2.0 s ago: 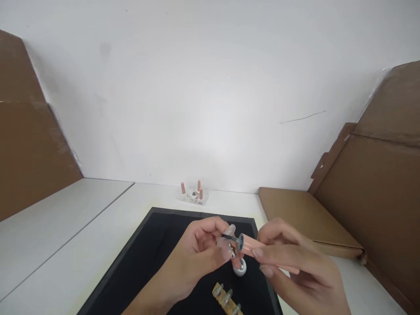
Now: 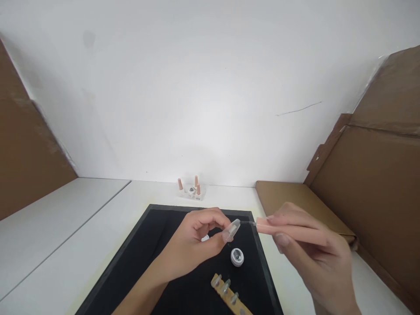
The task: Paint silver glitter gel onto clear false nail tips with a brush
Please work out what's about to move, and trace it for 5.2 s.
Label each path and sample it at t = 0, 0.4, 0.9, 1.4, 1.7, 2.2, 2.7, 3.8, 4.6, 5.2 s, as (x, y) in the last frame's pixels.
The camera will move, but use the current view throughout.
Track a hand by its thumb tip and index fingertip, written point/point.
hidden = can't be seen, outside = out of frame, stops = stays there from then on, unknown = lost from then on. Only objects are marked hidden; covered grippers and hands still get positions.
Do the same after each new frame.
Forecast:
pink-handled gel brush: (286, 232) (281, 234) (279, 241) (297, 245) (286, 244) (293, 256) (304, 260) (314, 257) (304, 253) (304, 250)
clear false nail tip on a metal holder: (231, 230) (235, 233) (236, 230) (236, 230) (241, 229) (242, 231) (240, 233) (242, 240) (243, 245) (244, 244)
left hand: (235, 231)/(233, 243) (235, 234)/(237, 244) (235, 232)/(239, 239) (242, 235)/(241, 244) (246, 236)/(246, 244) (248, 238)/(247, 243) (247, 238)/(246, 245) (249, 241)/(248, 251) (248, 248)/(248, 257) (250, 248)/(249, 255)
right hand: (271, 233)/(264, 232) (267, 234)/(262, 234) (268, 248)/(261, 245) (284, 247)/(271, 243) (270, 239)/(265, 248) (278, 249)/(273, 253) (291, 253)/(276, 255) (291, 246)/(283, 258) (288, 243)/(281, 259) (286, 239)/(283, 254)

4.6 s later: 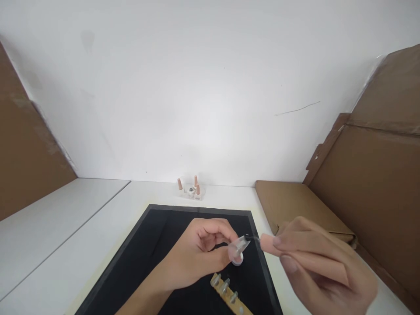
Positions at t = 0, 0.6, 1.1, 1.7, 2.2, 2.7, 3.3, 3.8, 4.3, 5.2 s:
pink-handled gel brush: (298, 255) (298, 253) (289, 248) (304, 231) (276, 242) (275, 240) (274, 244) (274, 246) (276, 250) (280, 258)
clear false nail tip on a metal holder: (239, 247) (240, 246) (241, 244) (234, 231) (234, 233) (234, 237) (235, 238) stops
left hand: (243, 251)/(243, 259) (246, 250)/(245, 257) (243, 246)/(244, 255) (229, 232)/(235, 237) (227, 231)/(231, 234) (228, 237)/(232, 239) (230, 239)/(235, 241) stops
right hand: (283, 246)/(275, 262) (281, 241)/(277, 257) (272, 245)/(269, 250) (289, 233)/(284, 228) (276, 250)/(258, 249) (269, 243)/(253, 231) (264, 245)/(250, 240) (262, 245)/(252, 245) (263, 247)/(251, 243) (262, 248)/(248, 262)

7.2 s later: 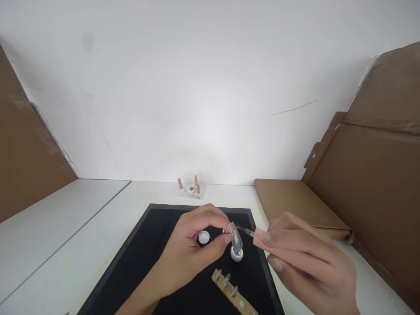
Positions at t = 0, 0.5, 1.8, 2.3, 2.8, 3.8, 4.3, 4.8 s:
pink-handled gel brush: (289, 254) (289, 256) (282, 260) (281, 252) (289, 251) (284, 258) (278, 261) (278, 256)
clear false nail tip on a metal holder: (235, 236) (235, 235) (237, 231) (238, 233) (237, 232) (233, 229) (231, 229) (230, 228)
left hand: (227, 234)/(238, 237) (227, 234)/(238, 238) (226, 231)/(234, 235) (227, 231)/(236, 236) (225, 232)/(234, 236) (222, 226)/(234, 231) (225, 225)/(234, 229) (227, 225)/(234, 228)
right hand: (264, 250)/(256, 246) (266, 253)/(258, 249) (269, 253)/(253, 258) (266, 246)/(253, 248) (266, 253)/(254, 248) (271, 260)/(255, 263) (262, 262)/(246, 262) (257, 251)/(246, 245)

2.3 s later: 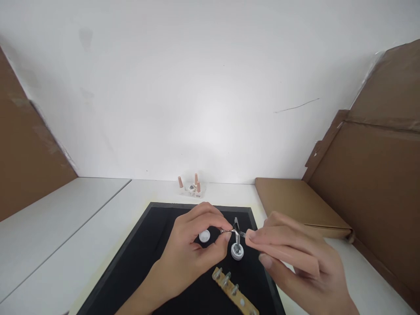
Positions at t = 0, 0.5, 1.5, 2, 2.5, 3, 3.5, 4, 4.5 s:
pink-handled gel brush: (278, 250) (287, 249) (281, 256) (275, 259) (275, 254) (272, 266) (285, 259) (285, 255) (282, 255)
clear false nail tip on a metal holder: (236, 231) (235, 230) (231, 226) (229, 227) (227, 225) (226, 221) (233, 223) stops
left hand: (225, 229)/(234, 233) (223, 230)/(232, 234) (220, 224)/(231, 229) (223, 222)/(232, 227) (225, 223)/(232, 226) (228, 220)/(235, 226) (233, 225)/(239, 233) stops
right hand: (264, 244)/(250, 246) (264, 251)/(251, 246) (268, 258)/(252, 261) (259, 260)/(242, 260) (254, 249)/(243, 242) (253, 265)/(238, 260) (266, 248)/(252, 246) (272, 245)/(253, 246) (269, 246)/(248, 246)

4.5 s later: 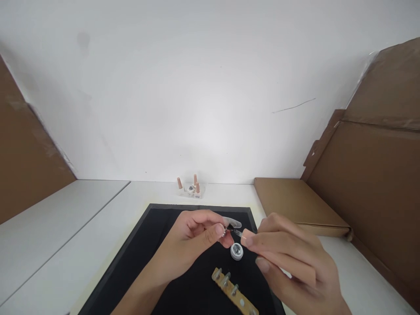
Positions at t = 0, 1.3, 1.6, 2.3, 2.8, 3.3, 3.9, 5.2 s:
pink-handled gel brush: (274, 255) (275, 252) (285, 249) (280, 254) (283, 271) (281, 255) (276, 269) (278, 252)
clear false nail tip on a metal holder: (230, 223) (227, 228) (225, 234) (227, 241) (229, 234) (232, 245) (235, 238) (236, 245)
left hand: (228, 224)/(234, 232) (228, 225)/(232, 239) (226, 229)/(231, 245) (224, 229)/(232, 244) (220, 224)/(230, 233) (223, 232)/(233, 244) (222, 228)/(234, 235) (222, 235)/(235, 241)
right hand: (263, 246)/(241, 247) (263, 247)/(244, 247) (268, 242)/(256, 253) (261, 240)/(253, 256) (271, 276)/(257, 282) (263, 248)/(253, 255) (263, 264)/(254, 270) (266, 248)/(266, 259)

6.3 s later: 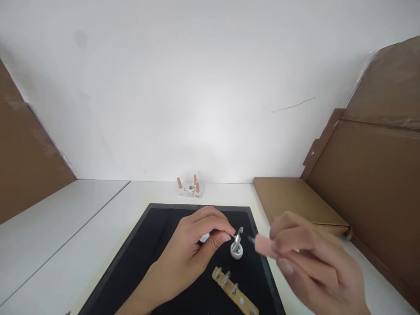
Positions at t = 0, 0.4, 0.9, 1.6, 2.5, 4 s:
pink-handled gel brush: (292, 260) (297, 266) (291, 286) (289, 254) (291, 255) (294, 242)
clear false nail tip on a metal holder: (238, 240) (239, 238) (235, 235) (232, 237) (230, 231) (227, 239)
left hand: (225, 232)/(236, 239) (226, 229)/(237, 238) (227, 227)/(235, 236) (230, 227)/(234, 238) (232, 227)/(236, 236) (226, 232)/(230, 246)
right hand: (273, 249)/(276, 260) (276, 251)/(276, 263) (270, 266)/(272, 282) (274, 250)/(272, 259) (275, 246)/(273, 256) (277, 240)/(277, 245)

